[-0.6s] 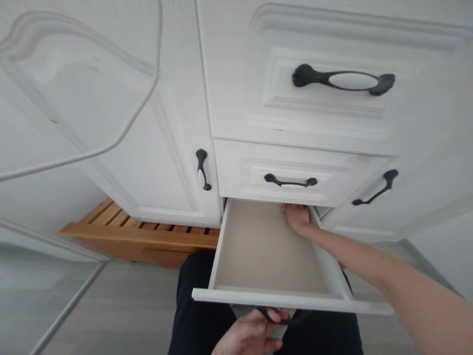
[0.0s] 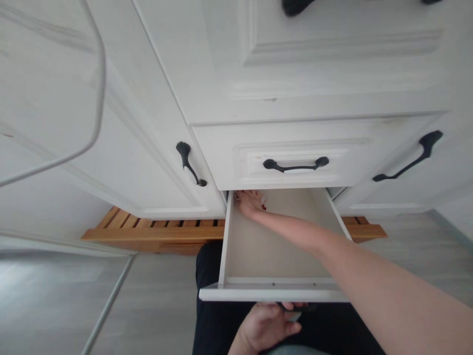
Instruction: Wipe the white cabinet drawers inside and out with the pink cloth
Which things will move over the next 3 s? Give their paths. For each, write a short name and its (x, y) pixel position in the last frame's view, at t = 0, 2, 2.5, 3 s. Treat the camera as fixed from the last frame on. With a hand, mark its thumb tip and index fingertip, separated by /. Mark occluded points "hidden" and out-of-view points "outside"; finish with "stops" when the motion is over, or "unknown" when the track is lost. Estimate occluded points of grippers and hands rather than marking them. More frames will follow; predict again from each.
pink cloth: (253, 200) (273, 259) (269, 221) hidden
right hand: (242, 198)/(237, 191) (285, 258)/(268, 265) (278, 227)/(265, 228) unknown

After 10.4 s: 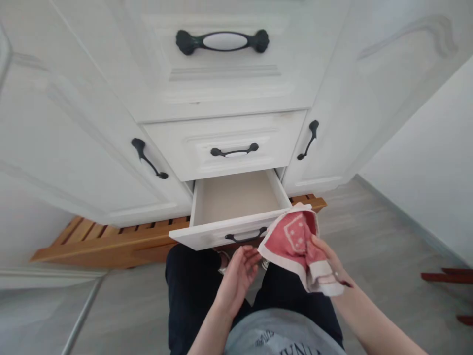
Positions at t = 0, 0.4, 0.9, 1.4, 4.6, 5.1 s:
pink cloth: (297, 247) (268, 254) (267, 256) (298, 228) (218, 183) (278, 178)
white drawer with black handle: (235, 212) (235, 212) (235, 212) (241, 211) (236, 189) (236, 189)
left hand: (241, 244)/(250, 245) (249, 257)/(248, 253) (286, 305)/(290, 307) (244, 237)/(243, 244) unknown
right hand: (299, 236)/(283, 244) (280, 241)/(277, 232) (275, 253)/(263, 253) (295, 235)/(296, 217) (225, 189)/(211, 193) (281, 184)/(268, 182)

